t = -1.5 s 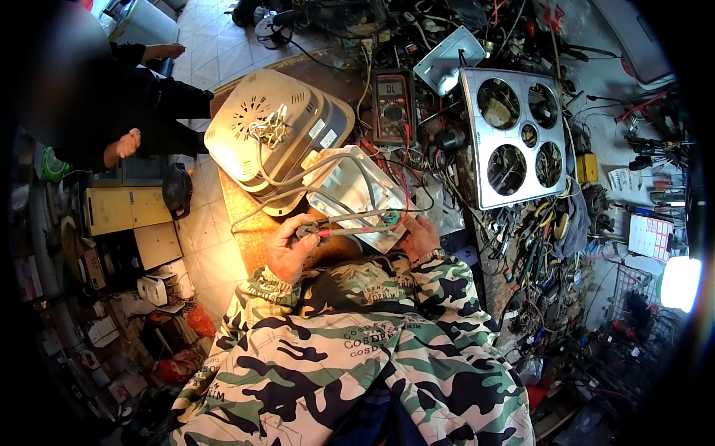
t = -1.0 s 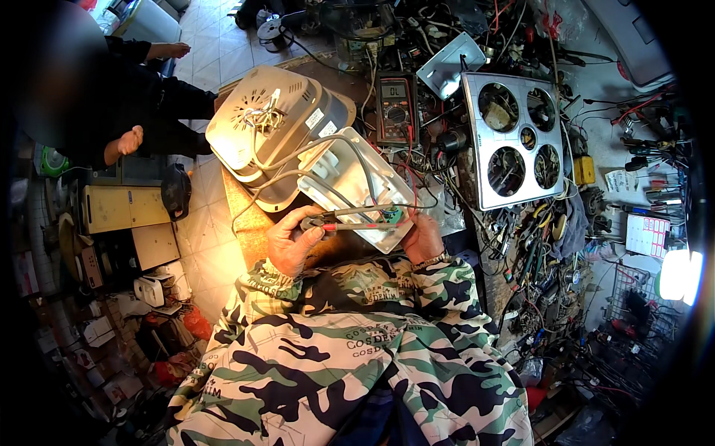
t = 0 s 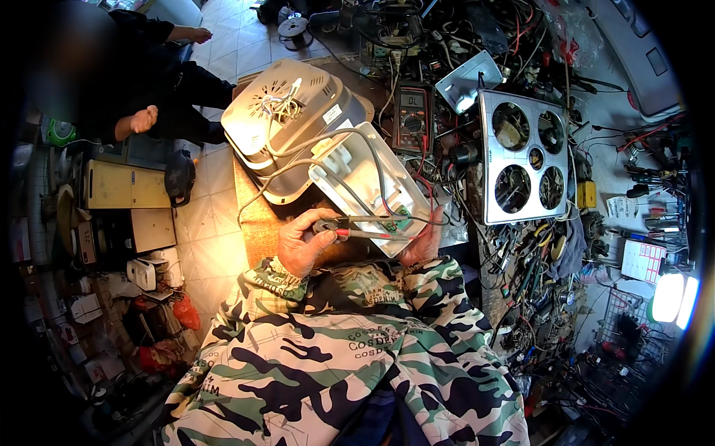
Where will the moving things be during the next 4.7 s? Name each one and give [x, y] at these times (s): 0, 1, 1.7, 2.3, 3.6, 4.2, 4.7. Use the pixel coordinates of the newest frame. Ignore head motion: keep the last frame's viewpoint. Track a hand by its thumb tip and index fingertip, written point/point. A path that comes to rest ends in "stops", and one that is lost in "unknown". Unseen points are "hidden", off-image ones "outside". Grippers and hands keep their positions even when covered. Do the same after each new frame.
white plastic switch panel: [370, 187] [363, 197] stops
right hand: [441, 207]/[408, 193] [421, 201]/[395, 198] [426, 200]/[405, 198] [414, 203]/[396, 203] [419, 204]/[391, 201] [416, 208]/[394, 206] [412, 210]/[391, 207]

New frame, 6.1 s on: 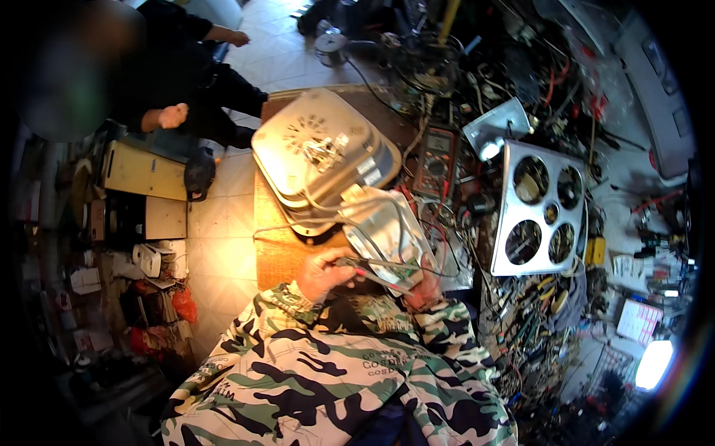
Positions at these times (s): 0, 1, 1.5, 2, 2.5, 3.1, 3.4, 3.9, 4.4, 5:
beige square heater housing: [322, 158] [322, 158] [322, 158] [322, 158] [319, 161] [314, 160] [304, 157] [299, 156] [296, 148] [277, 144]
red and black multimeter probes: [377, 271] [369, 268] [431, 250] hidden hidden hidden hidden hidden hidden hidden
left hand: [350, 270]/[355, 255] [351, 257]/[354, 250] [361, 268]/[364, 242] [273, 212]/[270, 201] [285, 185]/[294, 196] [282, 182]/[294, 188] [287, 189]/[296, 191] [283, 190]/[290, 191] [279, 185]/[290, 188] [272, 194]/[287, 186]
right hand: [424, 256]/[409, 246] [383, 289]/[398, 272] [423, 262]/[423, 263] [463, 238]/[466, 239] [446, 233]/[464, 220] [320, 189]/[324, 153] [320, 192]/[325, 162] [332, 183]/[333, 161] [293, 211]/[305, 166] [284, 228]/[294, 176]

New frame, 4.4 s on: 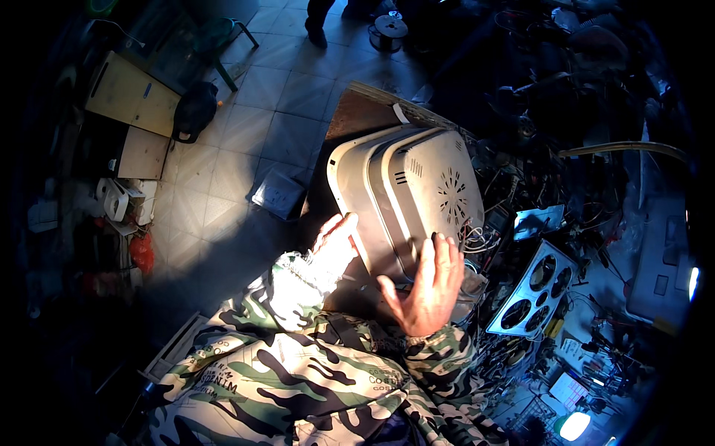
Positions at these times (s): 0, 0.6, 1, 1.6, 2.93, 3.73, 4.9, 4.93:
beige square heater housing: [408, 201] [403, 200] [407, 204] [403, 206] [474, 195] [454, 196] [461, 213] [457, 211]
left hand: [350, 215]/[360, 221] [342, 226]/[357, 217] [324, 215]/[340, 213] [335, 209]/[345, 199] [363, 222]/[364, 220] [391, 184]/[373, 137] [381, 151]/[372, 107] [377, 148]/[368, 106]
right hand: [390, 276]/[429, 241] [364, 282]/[403, 239] [404, 309]/[421, 295] [381, 321]/[395, 313] [466, 242]/[520, 209] [416, 268]/[486, 221] [500, 326]/[501, 334] [501, 329]/[500, 338]

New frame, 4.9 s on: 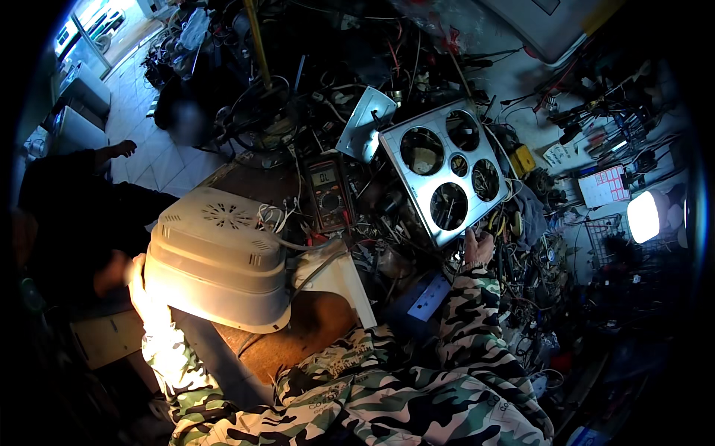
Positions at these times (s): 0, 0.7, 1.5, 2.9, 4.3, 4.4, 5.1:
beige square heater housing: [220, 259] [216, 263] [224, 259] [227, 232] [242, 229] [242, 231] [253, 226]
silver faceplate with five round holes: [448, 169] [450, 171] [469, 168] [474, 185] [262, 228] stops
left hand: [155, 279]/[142, 254] [149, 276]/[141, 259] [157, 265]/[146, 246] [177, 185]/[170, 178] [190, 201]/[195, 178] [191, 201]/[196, 177] [176, 183]/[198, 180]
right hand: [465, 231]/[478, 234] [469, 215]/[467, 227] [497, 224]/[496, 215] [500, 272]/[502, 251] [316, 308]/[318, 292] [317, 309]/[318, 294] [317, 319]/[318, 305]

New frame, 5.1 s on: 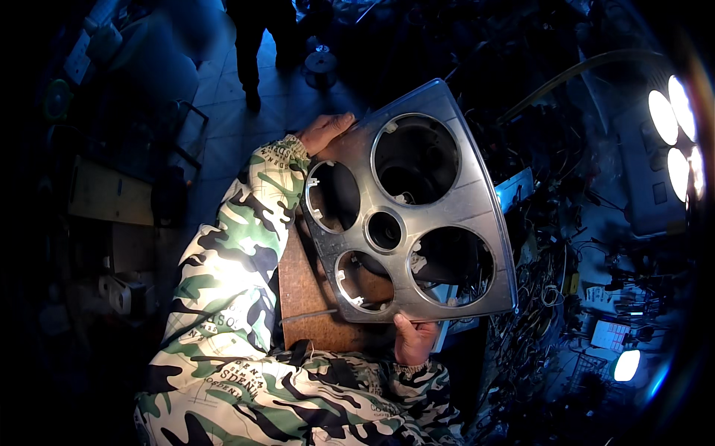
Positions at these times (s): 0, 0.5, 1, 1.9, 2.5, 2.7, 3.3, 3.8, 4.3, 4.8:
beige square heater housing: [391, 206] [399, 185] [402, 184] [400, 184] [403, 174] [407, 174] [376, 169] [367, 188] [365, 194] [378, 182]
silver faceplate with five round holes: [404, 219] [521, 261] [557, 278] [538, 262] [544, 229] stops
left hand: [348, 117]/[359, 129] [337, 143]/[337, 140] [337, 159]/[350, 162] [334, 164]/[350, 165] [314, 158]/[330, 157] [329, 161]/[347, 161] [293, 193]/[305, 185] [302, 207]/[300, 206] [303, 201]/[300, 206] [307, 193]/[280, 180]
right hand: [397, 319]/[408, 307] [494, 361]/[505, 347] [534, 340]/[532, 333] [529, 289]/[527, 286] [464, 222]/[476, 175] [473, 220]/[478, 179] [471, 193]/[456, 187] [444, 186]/[430, 188] [435, 189]/[422, 193] [423, 184]/[438, 151]

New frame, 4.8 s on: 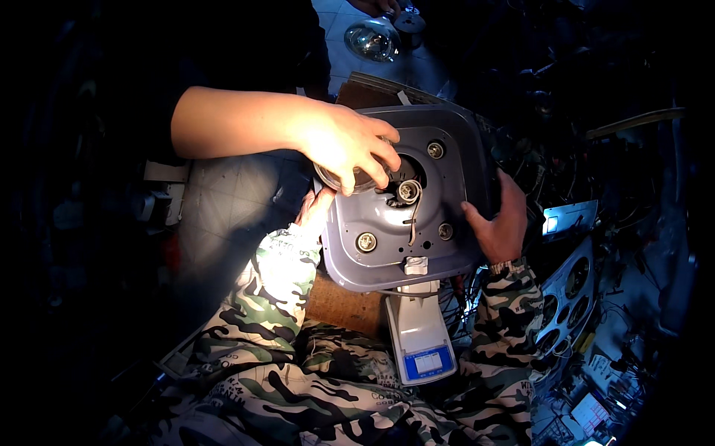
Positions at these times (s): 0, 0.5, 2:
beige square heater housing: [404, 198] [397, 214] [391, 212]
reflective heat lamp bulb: [346, 167] [351, 168] [370, 152]
left hand: [330, 187]/[307, 163] [345, 179]/[320, 137] [353, 195]/[333, 169]
right hand: [461, 203]/[488, 168] [358, 178]/[389, 119] [363, 184]/[338, 116]

